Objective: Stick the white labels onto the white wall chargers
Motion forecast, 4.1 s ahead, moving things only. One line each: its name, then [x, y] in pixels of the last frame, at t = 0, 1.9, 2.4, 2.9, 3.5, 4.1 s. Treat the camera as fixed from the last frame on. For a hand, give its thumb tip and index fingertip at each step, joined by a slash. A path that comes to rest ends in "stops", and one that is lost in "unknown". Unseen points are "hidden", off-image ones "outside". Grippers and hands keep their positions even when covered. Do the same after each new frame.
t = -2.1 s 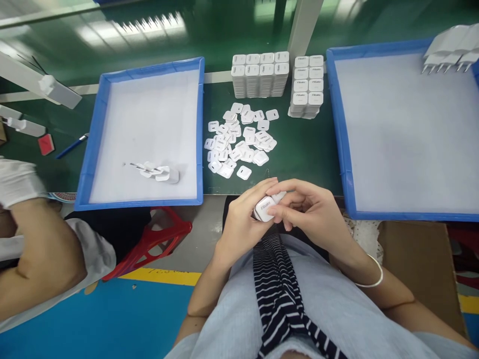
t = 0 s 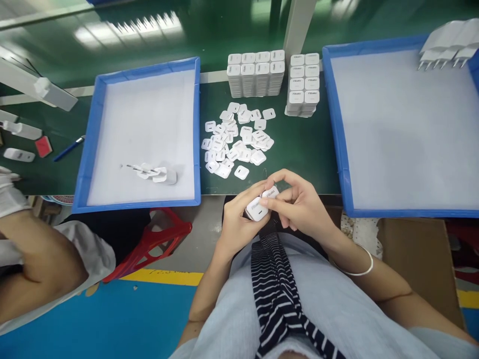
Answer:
pair of white wall chargers: [262, 203] hidden [144, 151] stops
pair of white wall chargers: [442, 44] [442, 44] [447, 34] [434, 39] [269, 179] [205, 214]
right hand: [258, 202]/[268, 193] [285, 206]/[284, 204] [438, 32]/[462, 22] [429, 29]/[451, 26] [265, 197]/[278, 169] [235, 163]/[233, 155]

